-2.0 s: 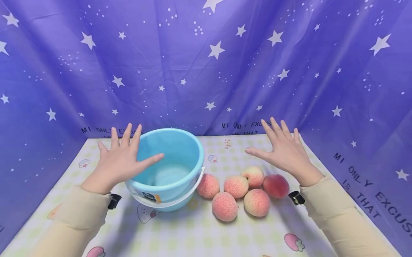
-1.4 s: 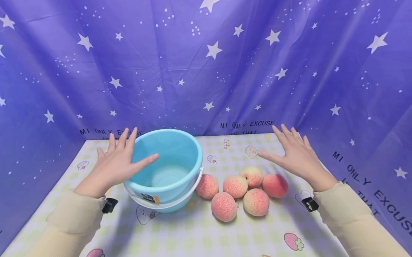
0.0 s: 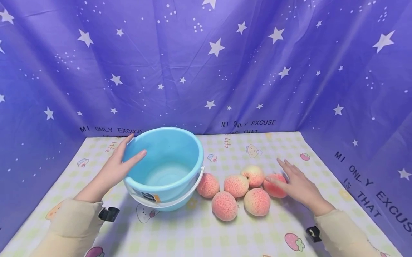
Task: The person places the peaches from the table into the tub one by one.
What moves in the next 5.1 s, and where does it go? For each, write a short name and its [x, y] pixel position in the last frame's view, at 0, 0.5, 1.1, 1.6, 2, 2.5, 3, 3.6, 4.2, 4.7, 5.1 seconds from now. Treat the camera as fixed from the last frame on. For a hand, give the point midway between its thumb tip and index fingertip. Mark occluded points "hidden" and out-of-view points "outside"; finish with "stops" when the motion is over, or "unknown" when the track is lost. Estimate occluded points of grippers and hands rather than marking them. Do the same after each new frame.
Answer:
pink and yellow peach: [276, 186] [276, 186] [275, 186] [274, 186] [274, 186] [275, 186] [278, 181] [275, 173] [269, 165] [265, 159] [261, 156]
right hand: [279, 168] [279, 174] [278, 177] [277, 178] [277, 179] [278, 178] [280, 173] [276, 166] [271, 159] [267, 154] [262, 150]

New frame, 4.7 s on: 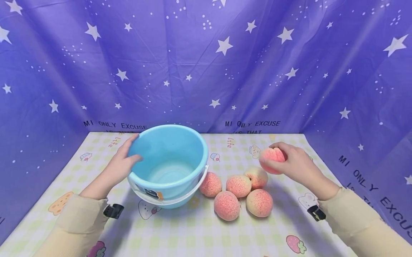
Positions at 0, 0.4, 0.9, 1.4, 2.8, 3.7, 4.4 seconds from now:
pink and yellow peach: [272, 161] [268, 158] [262, 156] [256, 150] [238, 140] [221, 139] [212, 140]
right hand: [272, 155] [268, 152] [261, 150] [255, 145] [237, 136] [220, 141] [210, 139]

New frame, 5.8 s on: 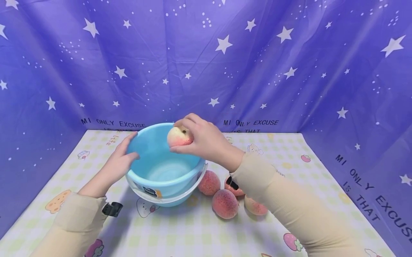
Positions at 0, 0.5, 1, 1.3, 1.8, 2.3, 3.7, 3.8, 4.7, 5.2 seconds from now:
pink and yellow peach: [180, 138] [169, 146] [165, 148] [163, 149] [163, 148] [162, 181] stops
right hand: [178, 139] [168, 145] [161, 147] [159, 147] [160, 146] [164, 148] [201, 150] [204, 151] [228, 157] [238, 166]

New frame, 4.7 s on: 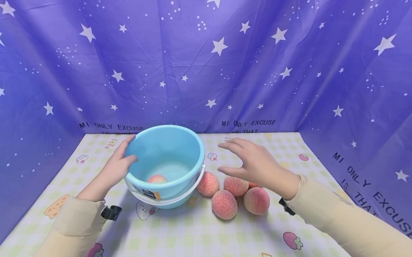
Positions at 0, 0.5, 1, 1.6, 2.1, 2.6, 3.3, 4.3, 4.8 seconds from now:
right hand: [225, 158] [235, 166] [247, 177] [254, 190] [256, 196] [255, 200] stops

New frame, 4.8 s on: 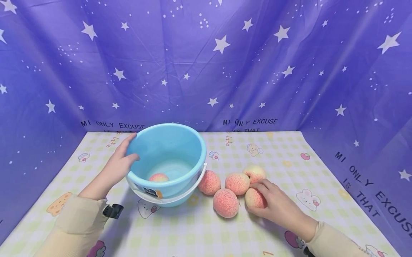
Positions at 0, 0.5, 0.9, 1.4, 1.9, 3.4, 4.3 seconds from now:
speckled pink and yellow peach: [256, 199] [257, 197] [257, 194] [258, 191] [257, 186] [243, 165] [228, 152]
right hand: [255, 198] [255, 196] [256, 194] [256, 192] [254, 187] [241, 163] [226, 152]

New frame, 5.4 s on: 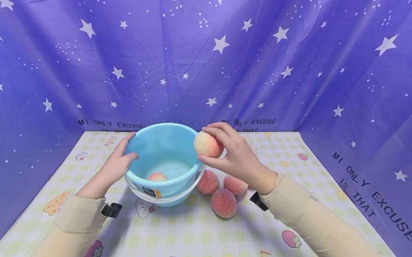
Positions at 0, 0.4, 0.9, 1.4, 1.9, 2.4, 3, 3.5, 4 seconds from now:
speckled pink and yellow peach: [209, 145] [200, 145] [191, 147] [183, 145] [173, 145] [169, 148] [165, 147] [165, 146] [179, 169]
right hand: [206, 145] [198, 146] [188, 148] [181, 146] [170, 145] [167, 149] [163, 147] [163, 146] [164, 143]

